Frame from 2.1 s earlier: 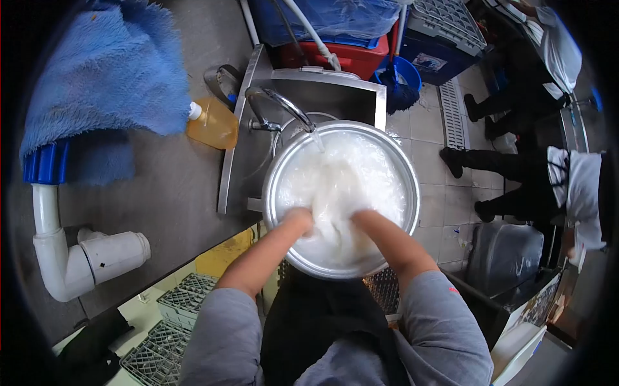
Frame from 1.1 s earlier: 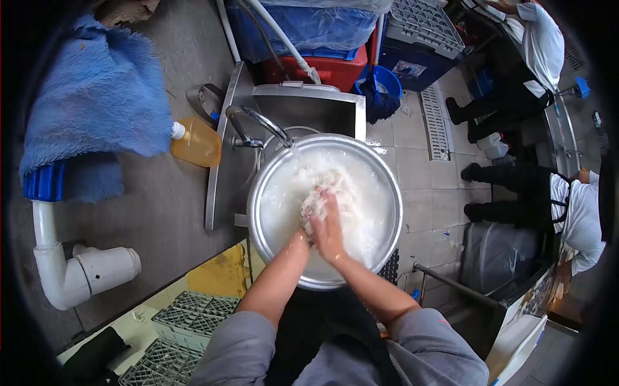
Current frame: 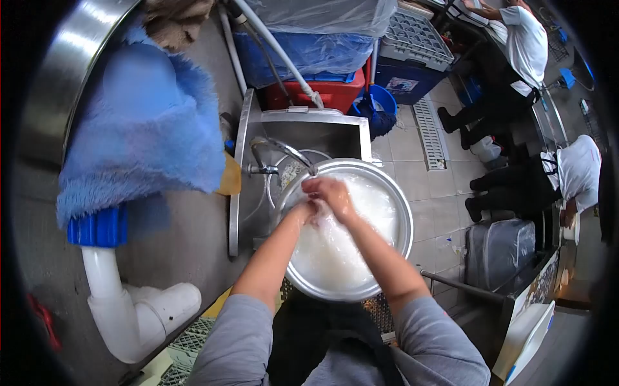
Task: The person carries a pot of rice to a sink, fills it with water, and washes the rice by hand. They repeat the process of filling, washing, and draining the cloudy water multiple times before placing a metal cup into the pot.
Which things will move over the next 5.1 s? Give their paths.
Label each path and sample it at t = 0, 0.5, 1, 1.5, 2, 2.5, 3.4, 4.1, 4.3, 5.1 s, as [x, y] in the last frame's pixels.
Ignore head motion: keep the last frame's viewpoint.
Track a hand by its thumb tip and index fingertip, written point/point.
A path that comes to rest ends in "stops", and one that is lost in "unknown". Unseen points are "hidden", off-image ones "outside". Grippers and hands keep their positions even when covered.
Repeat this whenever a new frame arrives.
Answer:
large metal pot of rice: [342, 230] [342, 230] [343, 227] [345, 231] [344, 231] [356, 242] [372, 253] stops
curved chrome faucet spout: [268, 142] [268, 142] [271, 144] [279, 111] [272, 111] stops
left hand: [324, 215]/[324, 214] [329, 201]/[331, 191] [310, 173]/[306, 161] [317, 110]/[303, 107] [295, 171]/[295, 162] [306, 193]/[304, 188] [333, 210]/[329, 199] [328, 206]/[327, 195] [326, 205]/[326, 195] [323, 203]/[324, 194]
right hand: [313, 190]/[306, 185] [344, 201]/[344, 191] [286, 231]/[287, 212] [382, 275]/[380, 273] [391, 268]/[408, 259] [399, 285]/[411, 273] [421, 301]/[433, 284] [423, 293]/[433, 278] [423, 292]/[432, 278] [422, 286]/[433, 272]

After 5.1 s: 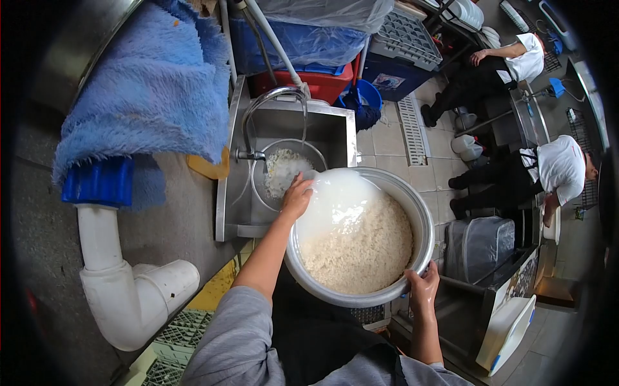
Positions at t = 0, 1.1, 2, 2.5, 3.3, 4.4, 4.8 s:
large metal pot of rice: [360, 236] [359, 234] [359, 232] [358, 231] [358, 230] [334, 216] [338, 215]
curved chrome faucet spout: [263, 97] [263, 97] [263, 97] [263, 97] [263, 97] [262, 133] [252, 137]
right hand: [409, 272]/[418, 259] [411, 264]/[419, 251] [411, 262]/[419, 248] [409, 259]/[417, 247] [409, 259]/[417, 246] [386, 248]/[396, 236] [387, 248]/[401, 231]

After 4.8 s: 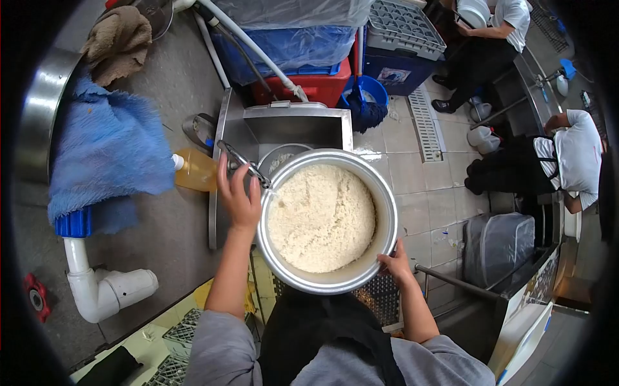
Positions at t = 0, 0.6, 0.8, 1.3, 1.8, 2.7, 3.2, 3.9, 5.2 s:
left hand: [254, 179]/[251, 171] [291, 195]/[291, 199] [295, 195]/[312, 197] [309, 203]/[318, 200] [297, 181]/[314, 185] [291, 185]/[301, 188] [293, 203]/[289, 202] [305, 216]/[321, 214] [312, 206]/[312, 189]
right hand: [380, 255]/[397, 237] [353, 197]/[346, 197] [317, 215]/[318, 204] [323, 215]/[323, 202] [338, 193]/[339, 191] [358, 189]/[358, 188] [330, 194]/[332, 186] [316, 233]/[317, 214] [330, 192]/[336, 180]

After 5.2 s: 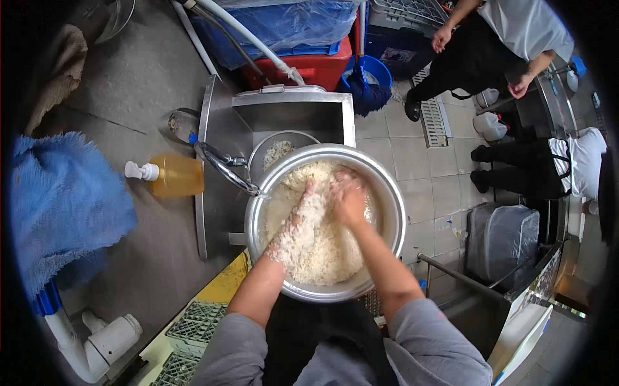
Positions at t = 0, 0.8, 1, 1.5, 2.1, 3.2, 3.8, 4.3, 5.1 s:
left hand: [310, 207]/[310, 188] [297, 214]/[296, 208] [305, 240]/[306, 234] [290, 217]/[291, 210] [305, 229]/[326, 222] [305, 223]/[320, 213] [293, 200]/[308, 201] [304, 208]/[327, 201] [307, 209]/[318, 201]
right hand: [330, 193]/[337, 178] [353, 200]/[358, 194] [351, 239]/[352, 231] [352, 209]/[365, 199] [313, 253]/[319, 235] [320, 234]/[327, 212] [355, 198]/[353, 196] [313, 235]/[317, 210] [310, 227]/[312, 206]

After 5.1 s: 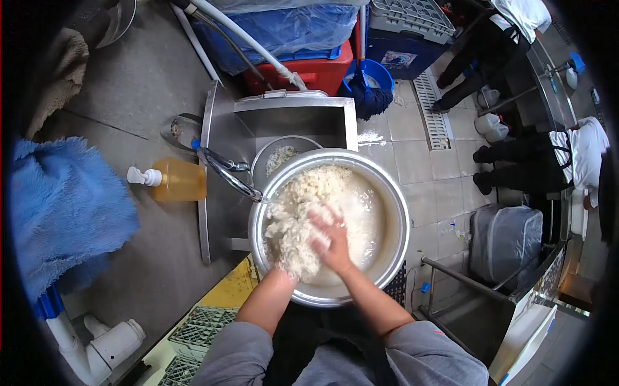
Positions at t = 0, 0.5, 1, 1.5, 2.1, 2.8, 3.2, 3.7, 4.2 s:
left hand: [311, 215]/[321, 206] [331, 201]/[332, 179] [321, 259]/[312, 240] [320, 245]/[321, 237] [311, 219]/[303, 201] [300, 216]/[322, 211] [311, 210]/[328, 203] [303, 214]/[301, 220] [311, 198]/[302, 188]
right hand: [314, 232]/[316, 212] [326, 207]/[334, 193] [330, 213]/[327, 207] [334, 225]/[341, 196] [321, 269]/[317, 249] [312, 246]/[315, 226] [311, 237]/[313, 213] [356, 213]/[354, 217] [341, 202]/[344, 183]

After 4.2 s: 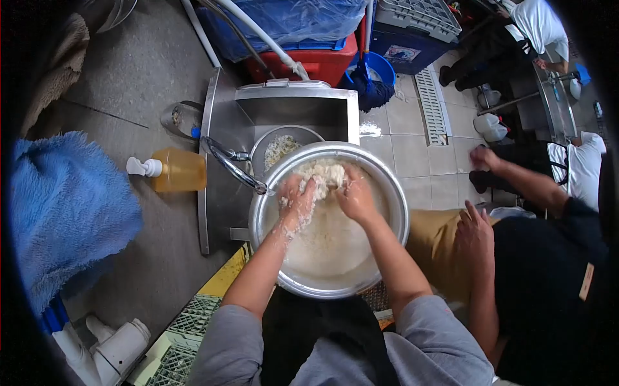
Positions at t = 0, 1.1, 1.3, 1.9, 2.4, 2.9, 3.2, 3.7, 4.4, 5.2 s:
left hand: [312, 190]/[304, 179] [331, 188]/[324, 166] [308, 209]/[302, 187] [337, 271]/[339, 251] [305, 208]/[303, 205] [333, 264]/[336, 253] [328, 226]/[334, 218] [315, 196]/[314, 182] [338, 202]/[334, 180] [284, 238]/[292, 223]
right hand: [342, 195]/[346, 176] [314, 228]/[316, 205] [334, 257]/[323, 235] [313, 215]/[308, 196] [322, 272]/[322, 250] [327, 224]/[326, 216] [327, 195]/[316, 193] [346, 191]/[347, 180] [319, 258]/[312, 243] [298, 185]/[313, 163]

